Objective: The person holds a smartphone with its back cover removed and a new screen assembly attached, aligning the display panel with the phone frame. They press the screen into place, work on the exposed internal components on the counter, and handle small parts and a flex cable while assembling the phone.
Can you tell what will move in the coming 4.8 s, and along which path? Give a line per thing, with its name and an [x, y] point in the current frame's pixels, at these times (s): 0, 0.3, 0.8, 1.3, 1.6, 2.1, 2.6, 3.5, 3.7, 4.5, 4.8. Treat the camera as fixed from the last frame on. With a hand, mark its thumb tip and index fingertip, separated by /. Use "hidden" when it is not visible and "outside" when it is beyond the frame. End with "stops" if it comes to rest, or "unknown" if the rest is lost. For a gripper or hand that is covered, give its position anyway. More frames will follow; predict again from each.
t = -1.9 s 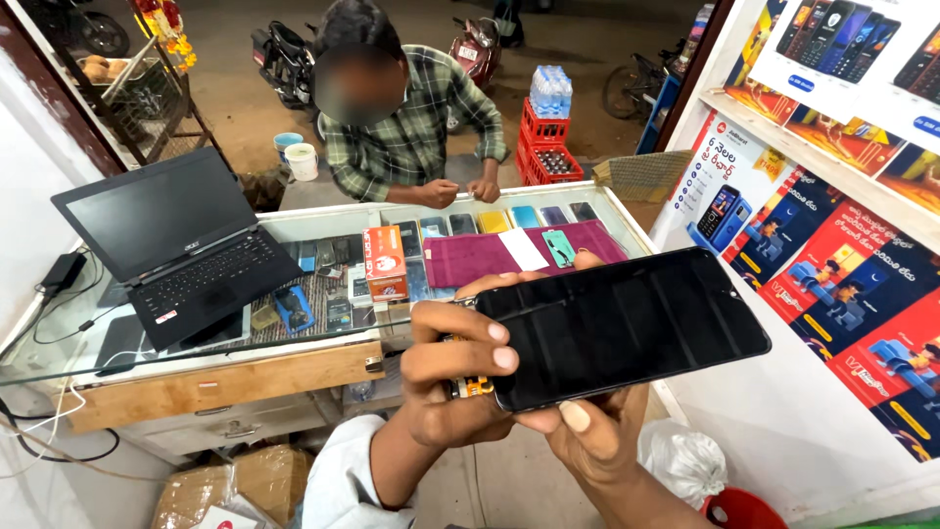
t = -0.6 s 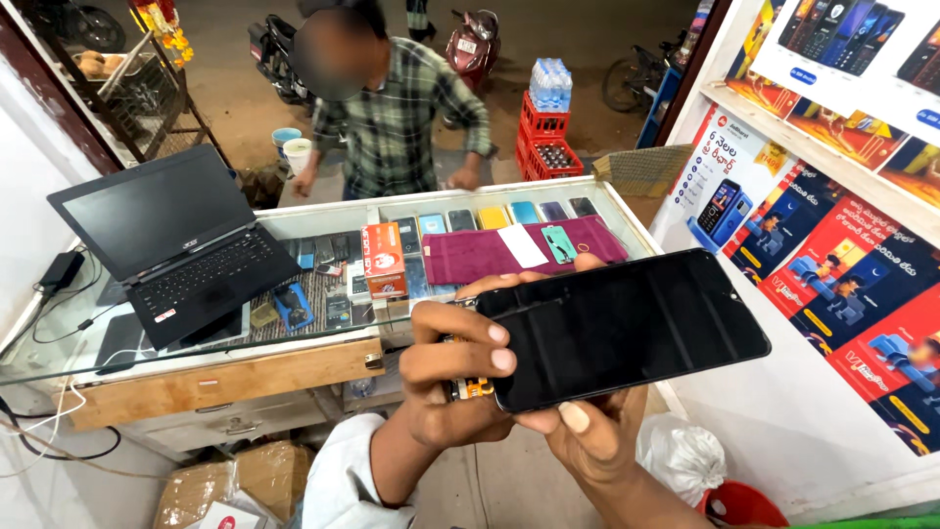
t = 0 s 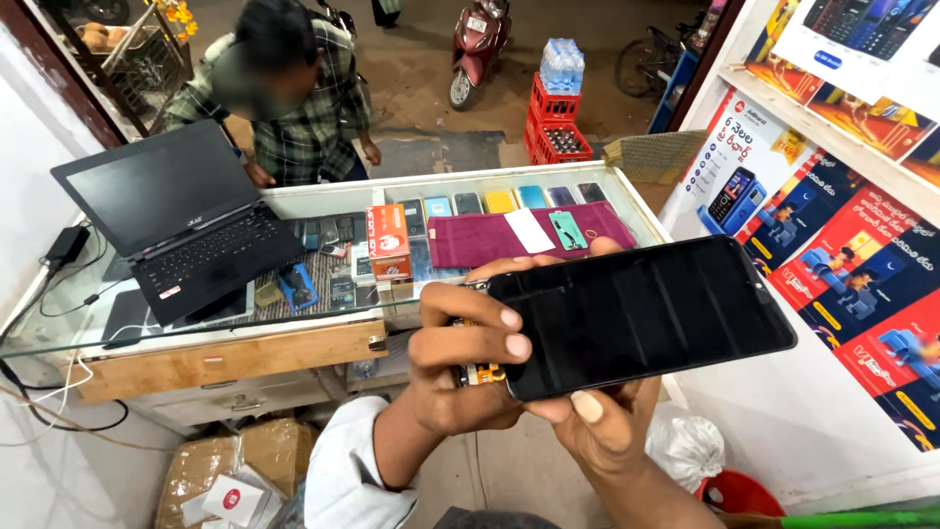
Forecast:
black phone display panel: [640, 317] [640, 311] [638, 318] [636, 316] [640, 323] [639, 327] [639, 321] [610, 342] [598, 346] [629, 329] [632, 328]
phone body with exposed internals: [483, 372] [485, 366] [484, 372] [482, 369] [484, 375] [483, 381] [483, 373] [461, 391] [451, 396] [480, 386] [485, 388]
left hand: [583, 379]/[546, 379] [579, 376]/[539, 374] [584, 403]/[541, 380] [583, 380]/[537, 379] [587, 403]/[542, 385] [589, 408]/[540, 390] [589, 408]/[552, 385] [559, 422]/[516, 409] [553, 441]/[507, 409] [581, 421]/[541, 402] [586, 412]/[546, 396]
right hand: [577, 389]/[614, 258] [579, 383]/[611, 253] [575, 391]/[609, 262] [577, 390]/[601, 253] [580, 394]/[602, 258] [579, 400]/[603, 263] [578, 392]/[606, 259] [548, 406]/[600, 275] [535, 414]/[592, 286] [568, 401]/[599, 263] [568, 399]/[597, 268]

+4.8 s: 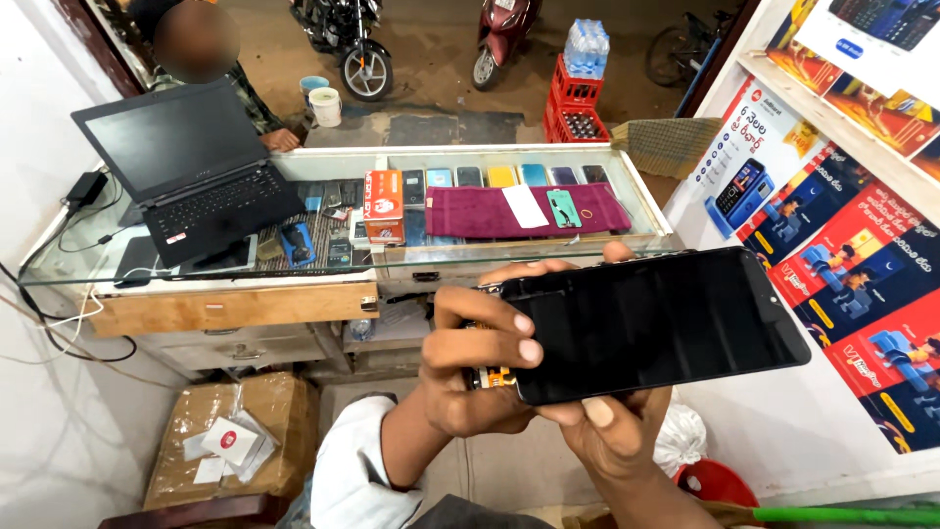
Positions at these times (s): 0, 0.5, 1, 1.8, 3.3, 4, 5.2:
black phone display panel: [652, 325] [654, 332] [652, 339] [658, 332] [650, 316] [629, 310] [567, 385]
phone body with exposed internals: [495, 375] [491, 379] [484, 388] [491, 376] [485, 368] [482, 366] [493, 410]
left hand: [598, 407]/[558, 387] [595, 399]/[552, 397] [589, 434]/[553, 408] [602, 421]/[566, 398] [594, 408]/[555, 384] [584, 409]/[529, 383] [465, 381]/[510, 375]
right hand: [579, 392]/[618, 260] [579, 396]/[616, 261] [580, 409]/[612, 265] [591, 402]/[634, 269] [576, 385]/[623, 258] [673, 370]/[627, 249] [586, 384]/[587, 358]

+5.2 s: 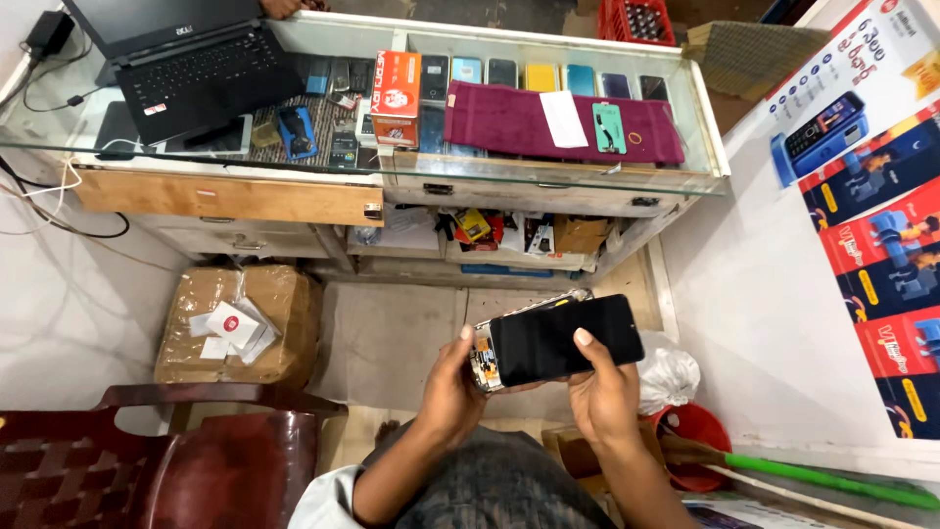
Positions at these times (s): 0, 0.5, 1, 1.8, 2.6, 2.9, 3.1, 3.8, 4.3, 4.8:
black phone display panel: [566, 339] [535, 342] [518, 297] [556, 163] [552, 137] [555, 140] [554, 137] [549, 90] stops
phone body with exposed internals: [489, 353] [473, 354] [487, 288] [503, 174] [478, 176] [486, 174] [490, 174] [486, 152] stops
left hand: [464, 326]/[509, 321] [455, 336]/[477, 342] [443, 289]/[460, 297] [483, 156]/[496, 168] [464, 168]/[455, 165] [473, 170]/[462, 162] [480, 174]/[468, 164] [481, 166]/[476, 154] [488, 169]/[483, 156] [491, 168]/[490, 153]
right hand: [584, 337]/[589, 310] [580, 345]/[578, 326] [567, 299]/[560, 293] [600, 177]/[596, 173] [575, 151]/[574, 138] [580, 159]/[586, 147] [580, 156]/[586, 143] [489, 129]/[489, 124] [484, 137]/[489, 134] [487, 140]/[494, 136]

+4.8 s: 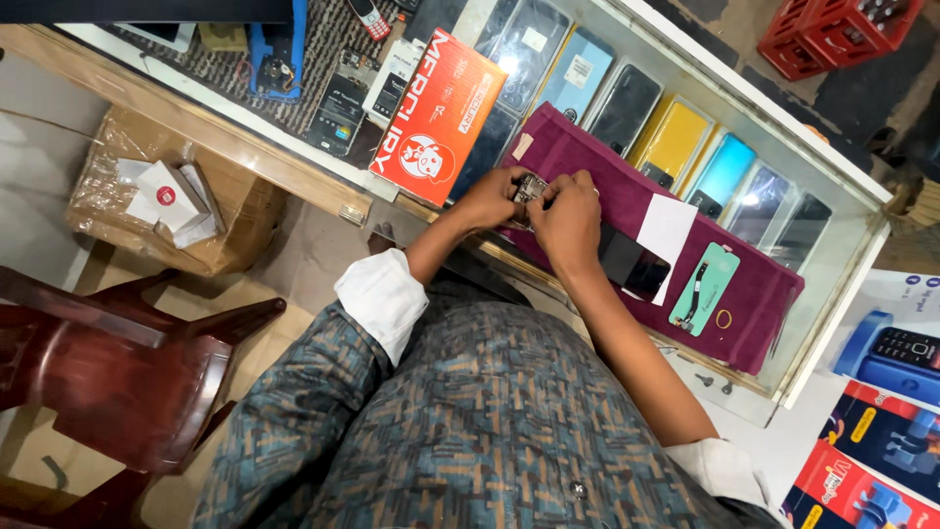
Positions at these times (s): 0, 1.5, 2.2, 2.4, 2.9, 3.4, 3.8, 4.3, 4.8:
left hand: [528, 213]/[540, 188] [521, 205]/[536, 178] stops
right hand: [538, 201]/[550, 200] [533, 187]/[542, 186] [556, 212]/[549, 201] [553, 212]/[544, 201] [546, 212]/[542, 203] [543, 209]/[544, 198] [531, 228]/[531, 219] [529, 221]/[536, 213] [529, 220]/[536, 215]

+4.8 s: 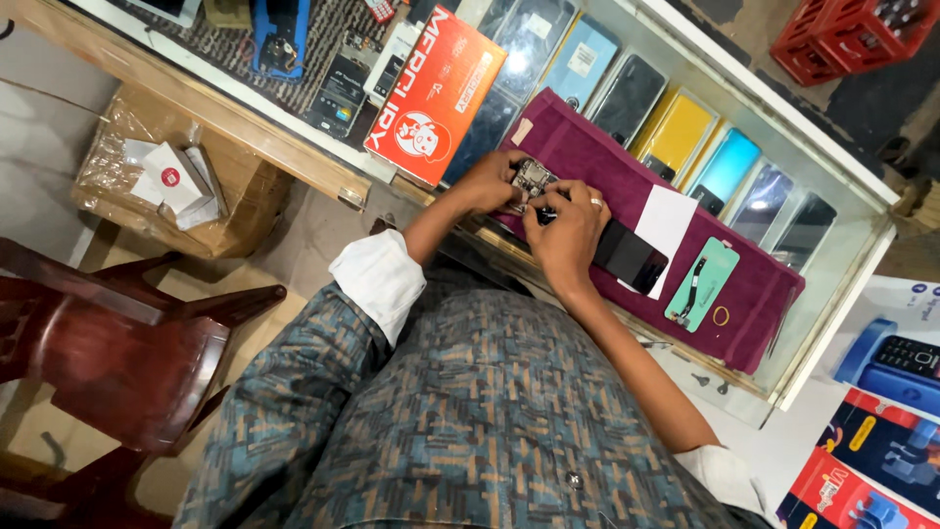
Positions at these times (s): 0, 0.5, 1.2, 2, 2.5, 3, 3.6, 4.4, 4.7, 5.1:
right hand: [528, 211]/[535, 207] [528, 214]/[537, 211] [527, 215]/[536, 212] [542, 214]/[542, 206] [533, 224]/[534, 213] [523, 220]/[534, 212] [523, 221]/[530, 209] [534, 236]/[560, 180] stops

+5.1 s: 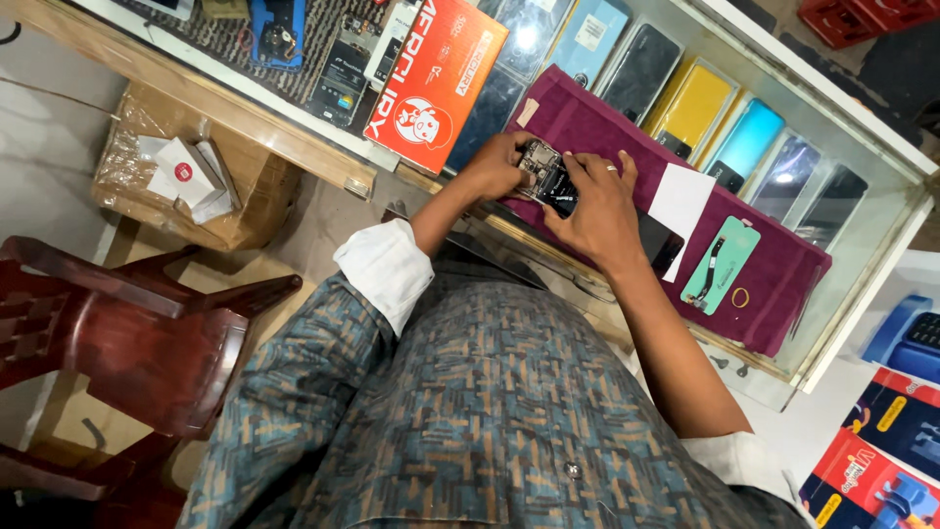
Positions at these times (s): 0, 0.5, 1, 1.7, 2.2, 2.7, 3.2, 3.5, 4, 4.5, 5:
phone body with exposed internals: [552, 181] [552, 179] [553, 180] [544, 178] [535, 170] [522, 172] stops
left hand: [533, 181]/[549, 146] [537, 181]/[551, 145] [537, 180]/[551, 145] [528, 179]/[543, 144] [520, 173]/[533, 138] [503, 173]/[517, 145] stops
right hand: [544, 210]/[566, 156] [547, 210]/[567, 158] [545, 209]/[565, 157] [540, 208]/[559, 155] [534, 198]/[555, 147] [526, 200]/[548, 149] stops

